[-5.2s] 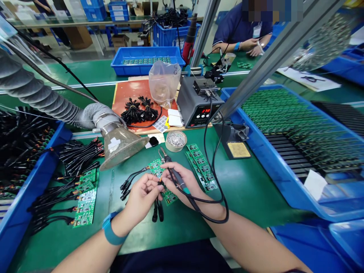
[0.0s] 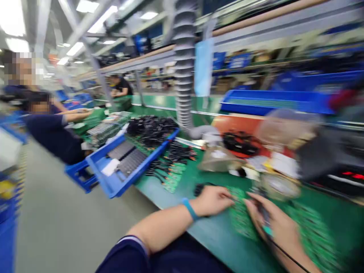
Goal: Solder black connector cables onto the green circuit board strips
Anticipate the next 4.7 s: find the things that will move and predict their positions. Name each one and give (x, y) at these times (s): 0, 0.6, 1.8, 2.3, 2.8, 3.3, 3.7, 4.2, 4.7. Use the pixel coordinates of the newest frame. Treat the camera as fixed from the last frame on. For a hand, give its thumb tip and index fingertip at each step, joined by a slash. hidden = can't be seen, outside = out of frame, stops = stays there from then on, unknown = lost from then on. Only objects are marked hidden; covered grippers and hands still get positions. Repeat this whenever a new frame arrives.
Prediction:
soldering iron with black and teal handle: (264, 217) (257, 203) (265, 201) (290, 215) (279, 219) (269, 215) (267, 216) (272, 217) (276, 218)
black connector cable: (232, 199) (223, 189) (230, 187) stops
green circuit board strip: (241, 213) (223, 201) (240, 195) stops
left hand: (230, 195)/(228, 194) (231, 193)/(229, 192) (230, 188)/(233, 189) (231, 189)/(230, 191) (231, 189)/(230, 191) (231, 190)/(228, 192) (231, 190)/(228, 192) (230, 190)/(228, 193) (231, 190)/(231, 191)
right hand: (228, 196)/(227, 186) (243, 208)/(246, 192) (252, 198)/(255, 179) (266, 203)/(262, 192) (256, 202)/(256, 199) (252, 202)/(252, 197) (249, 202)/(251, 198) (254, 204)/(255, 198) (254, 202)/(255, 198)

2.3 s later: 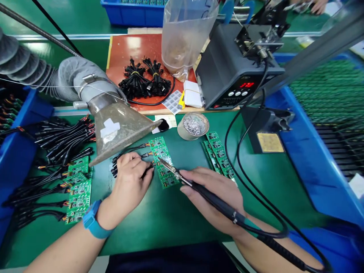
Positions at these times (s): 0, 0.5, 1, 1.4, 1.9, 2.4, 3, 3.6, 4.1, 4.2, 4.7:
soldering iron with black and teal handle: (210, 199) (201, 201) (192, 206) (189, 207) (195, 211) (198, 204) (195, 205) (201, 205) (203, 204) (202, 204) (198, 203)
right hand: (185, 185)/(178, 174) (176, 183)/(174, 182) (172, 190)/(171, 184) (170, 191)/(170, 184) (174, 191)/(174, 185) (174, 187)/(173, 181) (170, 188)/(171, 182) (177, 185)/(175, 180) (178, 184)/(176, 181) (178, 184)/(176, 181) (175, 185)/(173, 181)

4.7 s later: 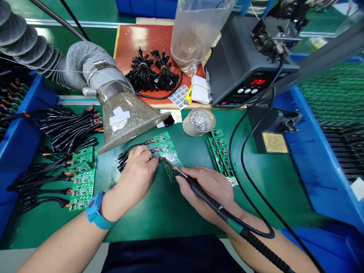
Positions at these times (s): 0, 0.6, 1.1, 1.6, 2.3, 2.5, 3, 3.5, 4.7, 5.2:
soldering iron with black and teal handle: (203, 195) (203, 196) (205, 194) (203, 194) (210, 194) (212, 193) (218, 188) (217, 188) (205, 190) (212, 190)
left hand: (157, 162)/(158, 166) (159, 162)/(158, 166) (159, 161)/(159, 165) (158, 162)/(161, 161) (159, 162)/(160, 165) (160, 162)/(160, 165) (160, 164)/(164, 159) stops
right hand: (180, 177)/(179, 173) (181, 177)/(181, 173) (180, 175)/(180, 172) (180, 176)/(179, 172) (184, 174)/(184, 171) (186, 174)/(186, 171) (192, 169)/(189, 166) (189, 169)/(189, 169) (182, 171)/(180, 171) (188, 172)/(185, 169)

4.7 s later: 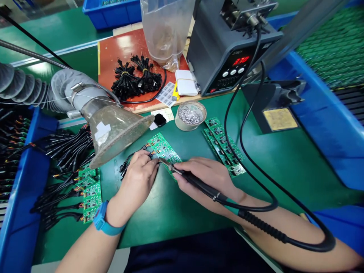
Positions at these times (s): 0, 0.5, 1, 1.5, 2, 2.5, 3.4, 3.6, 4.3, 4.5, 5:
soldering iron with black and teal handle: (201, 186) (206, 186) (204, 182) (204, 182) (206, 181) (208, 179) (225, 169) (216, 167) (220, 165) (213, 165) (194, 170)
black connector cable: (156, 162) (157, 162) (157, 162) (157, 163) (157, 163) (156, 163) (138, 174) stops
black connector cable: hidden hidden hidden hidden hidden hidden hidden hidden outside (170, 205) (166, 191)
left hand: (159, 165)/(162, 161) (159, 165)/(163, 161) (159, 165)/(164, 161) (159, 165)/(164, 162) (159, 165)/(164, 162) (159, 165)/(162, 163) (101, 200)/(110, 197) (54, 152)/(60, 151) (42, 263)/(37, 220) (186, 184)/(175, 172) (174, 170)/(172, 169)
right hand: (177, 171)/(174, 171) (181, 171)/(177, 169) (177, 170)/(175, 168) (179, 170)/(178, 168) (179, 169)/(178, 167) (180, 167)/(178, 165) (193, 155)/(191, 142) (190, 160)/(190, 133) (197, 158)/(198, 126) (195, 155)/(191, 124) (177, 168)/(171, 158)

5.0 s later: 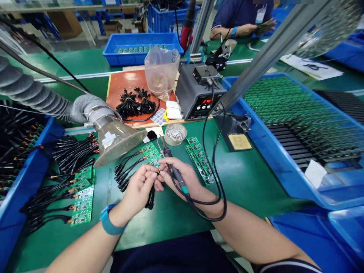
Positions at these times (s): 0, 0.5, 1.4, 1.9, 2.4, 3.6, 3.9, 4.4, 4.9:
soldering iron with black and teal handle: (175, 174) (176, 174) (176, 173) (176, 173) (170, 174) (176, 173) (175, 173) (175, 173) (192, 168)
black connector cable: (152, 190) (153, 192) (154, 185) (157, 183) (155, 179) (148, 190) (156, 179) (155, 177) (150, 176)
left hand: (160, 172)/(159, 173) (162, 179)/(158, 176) (162, 175)/(161, 177) (162, 177)/(159, 179) (161, 179)/(159, 184) (159, 174)/(155, 178) (163, 182)/(155, 176) (158, 178)/(153, 178) (152, 177)/(152, 178)
right hand: (163, 172)/(159, 164) (163, 173)/(159, 163) (162, 173)/(159, 163) (162, 174)/(159, 164) (160, 180)/(154, 171) (163, 175)/(159, 165) (162, 175)/(159, 164) (161, 173)/(158, 164) (180, 165)/(175, 148)

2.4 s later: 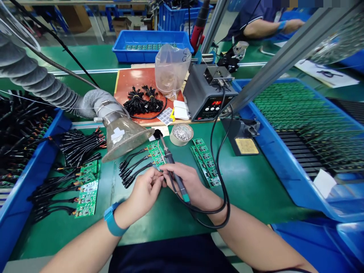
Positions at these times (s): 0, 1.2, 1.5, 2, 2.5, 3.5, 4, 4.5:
soldering iron with black and teal handle: (175, 173) (181, 172) (181, 172) (181, 172) (199, 168) (192, 188) (191, 190) (190, 191)
black connector cable: (159, 177) (153, 187) (161, 177) (159, 175) (154, 174) stops
left hand: (166, 177)/(163, 181) (164, 172)/(160, 176) (168, 180)/(160, 174) (162, 176)/(158, 175) (156, 174)/(156, 176) (154, 176)/(153, 181) stops
right hand: (164, 178)/(159, 169) (168, 173)/(165, 163) (167, 173)/(164, 162) (166, 171)/(164, 162) (188, 164)/(182, 147) (171, 181)/(170, 180) (170, 184)/(169, 180) (169, 183)/(169, 180)

